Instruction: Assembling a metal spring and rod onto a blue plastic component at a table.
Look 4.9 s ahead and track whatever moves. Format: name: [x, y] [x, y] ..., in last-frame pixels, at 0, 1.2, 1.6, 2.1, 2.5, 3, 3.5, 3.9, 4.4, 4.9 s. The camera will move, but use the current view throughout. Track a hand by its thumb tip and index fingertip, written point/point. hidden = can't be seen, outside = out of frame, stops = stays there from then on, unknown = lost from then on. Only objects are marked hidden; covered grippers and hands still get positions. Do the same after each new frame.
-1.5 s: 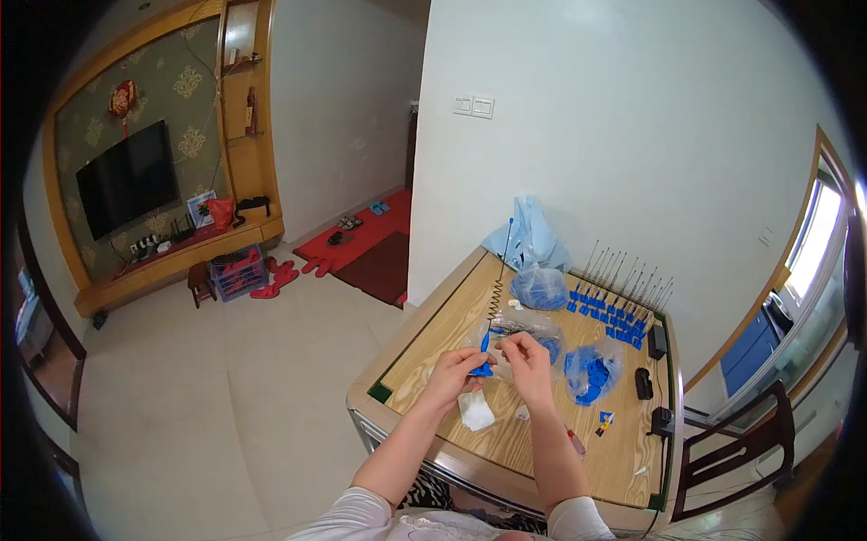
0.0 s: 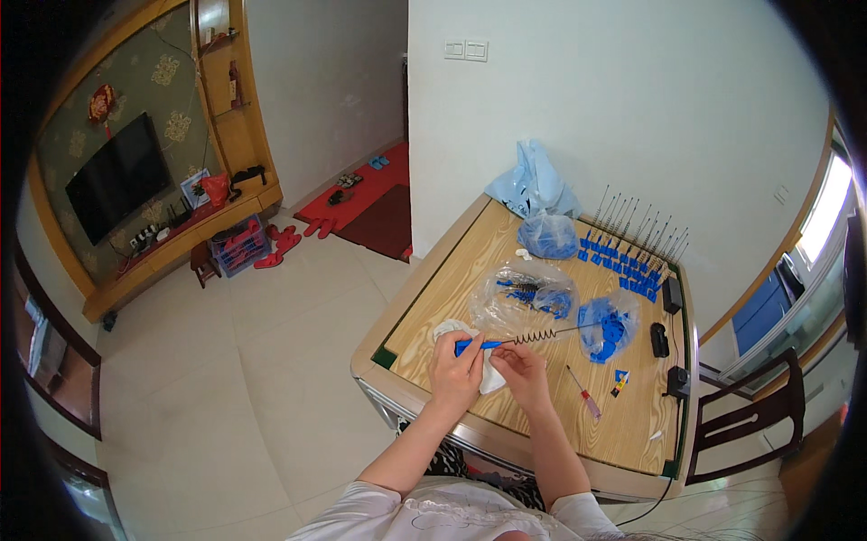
coiled metal antenna rod with blue plastic base: [528, 337] [472, 364] [475, 371] [474, 373] [473, 370] [476, 370] [478, 371] [484, 372] [496, 366] [495, 366]
left hand: [481, 351]/[481, 337] [471, 402]/[478, 407] [470, 406]/[476, 407] [471, 409]/[478, 410] [470, 407]/[478, 412] [469, 406]/[477, 414] [471, 407]/[478, 415] [474, 409]/[476, 415] [479, 407]/[487, 403] [478, 400]/[487, 401]
right hand: [494, 359]/[495, 349] [479, 394]/[470, 394] [476, 400]/[471, 396] [477, 401]/[471, 398] [475, 400]/[471, 399] [476, 400]/[471, 399] [476, 400]/[472, 399] [479, 401]/[474, 398] [488, 386]/[483, 386] [486, 387]/[482, 386]

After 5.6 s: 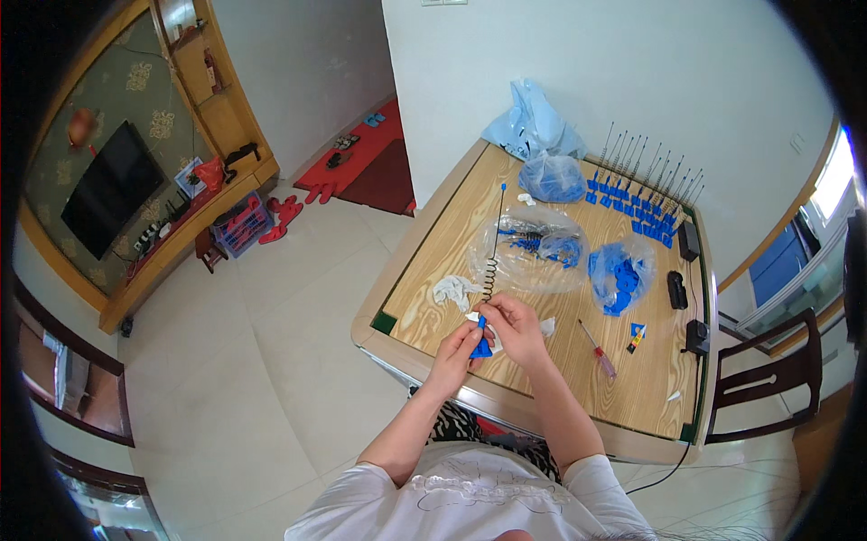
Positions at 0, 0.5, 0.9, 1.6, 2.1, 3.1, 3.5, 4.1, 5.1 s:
coiled metal antenna rod with blue plastic base: [489, 280] [494, 274] [492, 274] [488, 265] [491, 266] [503, 187] [537, 187] [548, 120] [579, 239]
left hand: [478, 330]/[489, 336] [482, 324]/[491, 334] [482, 324]/[491, 335] [484, 319]/[493, 325] [480, 316]/[491, 325] [506, 251]/[520, 257] [537, 247]/[550, 251] [551, 184]/[563, 195] [567, 296]/[573, 302]
right hand: [485, 310]/[483, 313] [488, 306]/[485, 307] [488, 306]/[484, 308] [489, 295]/[479, 297] [489, 302]/[483, 302] [511, 232]/[502, 236] [548, 243]/[541, 240] [601, 275]/[599, 265] [581, 287]/[578, 274]

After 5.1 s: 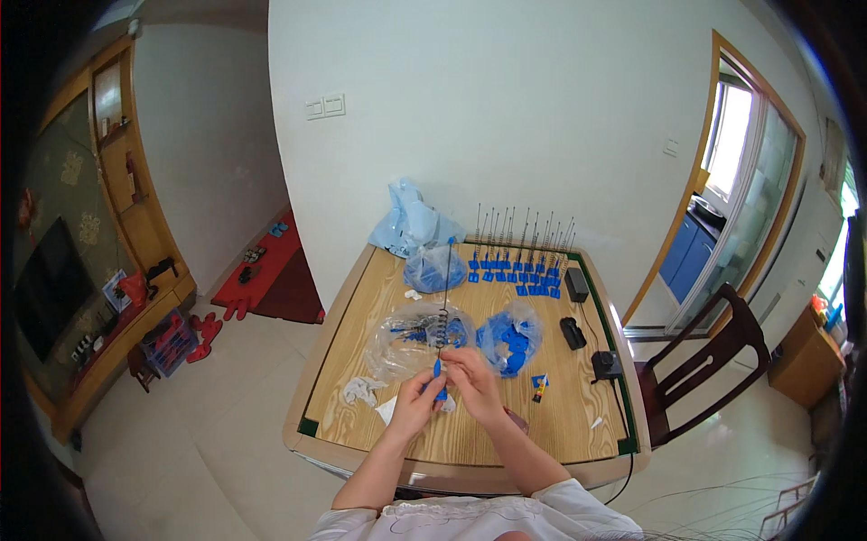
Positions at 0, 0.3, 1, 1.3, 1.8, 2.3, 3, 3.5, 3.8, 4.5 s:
coiled metal antenna rod with blue plastic base: [442, 329] [431, 321] [428, 313] [432, 313] [450, 310] [458, 317] [465, 318] [468, 328] [416, 311] [409, 314]
left hand: [442, 376]/[450, 379] [443, 372]/[447, 374] [427, 360]/[434, 361] [424, 359]/[428, 359] [427, 364]/[424, 357] [419, 364]/[414, 360] [428, 367]/[415, 349] [422, 364]/[408, 346] [406, 358]/[415, 360] [396, 356]/[416, 363]
right hand: [453, 366]/[448, 356] [438, 353]/[431, 355] [428, 340]/[419, 346] [429, 343]/[418, 347] [437, 343]/[427, 341] [436, 348]/[426, 345] [441, 342]/[431, 341] [431, 353]/[428, 349] [423, 353]/[414, 349] [419, 347]/[412, 341]

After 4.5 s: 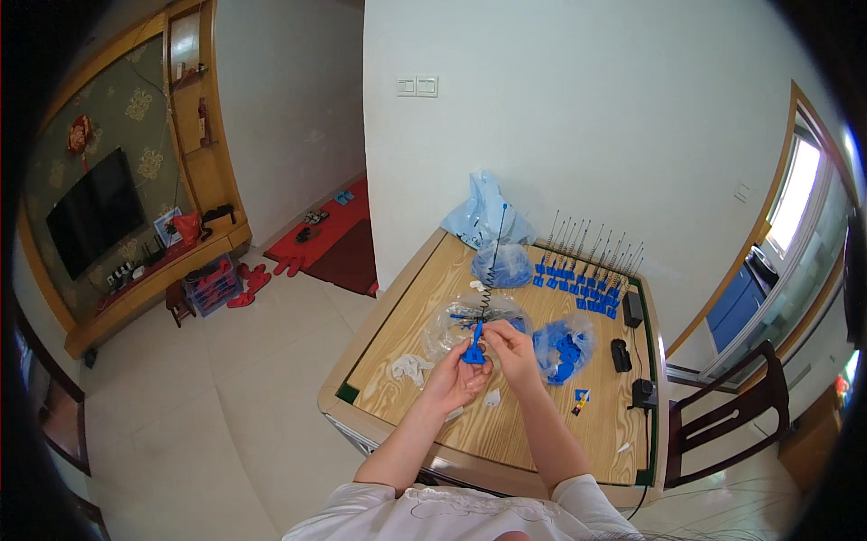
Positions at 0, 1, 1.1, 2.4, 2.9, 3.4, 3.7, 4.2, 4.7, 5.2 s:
coiled metal antenna rod with blue plastic base: [485, 302] [462, 311] [462, 310] [490, 310] [507, 297] [521, 268] [526, 267] [529, 272] [508, 290] [503, 299]
left hand: [463, 340]/[481, 351] [472, 358]/[478, 370] [472, 358]/[479, 370] [480, 358]/[482, 364] [495, 332]/[495, 340] [511, 310]/[515, 323] [512, 311]/[511, 320] [520, 325]/[516, 325] [513, 353]/[508, 350] [507, 358]/[503, 356]
right hand: [487, 336]/[482, 328] [487, 340]/[485, 349] [490, 339]/[488, 349] [484, 343]/[479, 341] [499, 318]/[494, 319] [512, 294]/[506, 300] [515, 295]/[509, 298] [520, 299]/[515, 301] [509, 317]/[503, 317] [503, 328]/[498, 325]

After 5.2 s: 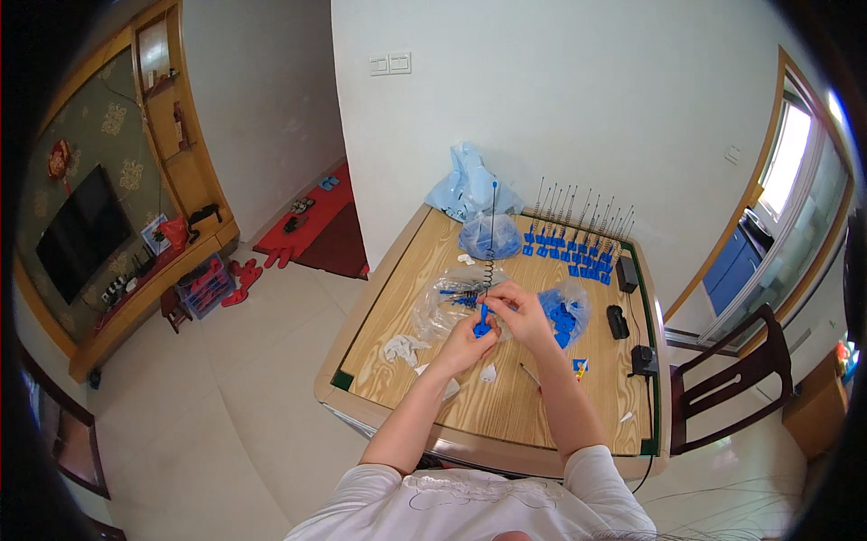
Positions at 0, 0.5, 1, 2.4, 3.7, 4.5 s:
left hand: [497, 332]/[493, 331] [496, 331]/[486, 324] [494, 343]/[489, 333] [489, 342]/[476, 337] [491, 344]/[485, 349] [492, 343]/[483, 332]
right hand: [490, 302]/[485, 299] [486, 308]/[482, 302] [484, 323]/[481, 319] stops

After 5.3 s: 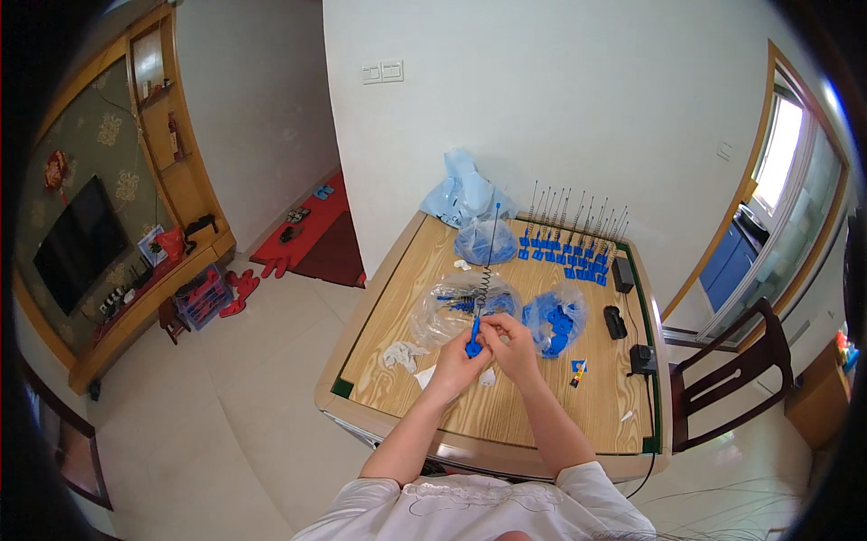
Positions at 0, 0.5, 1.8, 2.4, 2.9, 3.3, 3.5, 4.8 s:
coiled metal antenna rod with blue plastic base: [484, 288] [496, 295] [482, 257] [483, 249] stops
left hand: [493, 346]/[487, 344] [486, 341]/[493, 348] [466, 311]/[483, 310] [465, 301]/[479, 308] stops
right hand: [486, 326]/[483, 321] [488, 323]/[485, 325] [479, 289]/[473, 295] [476, 284]/[470, 289] unknown

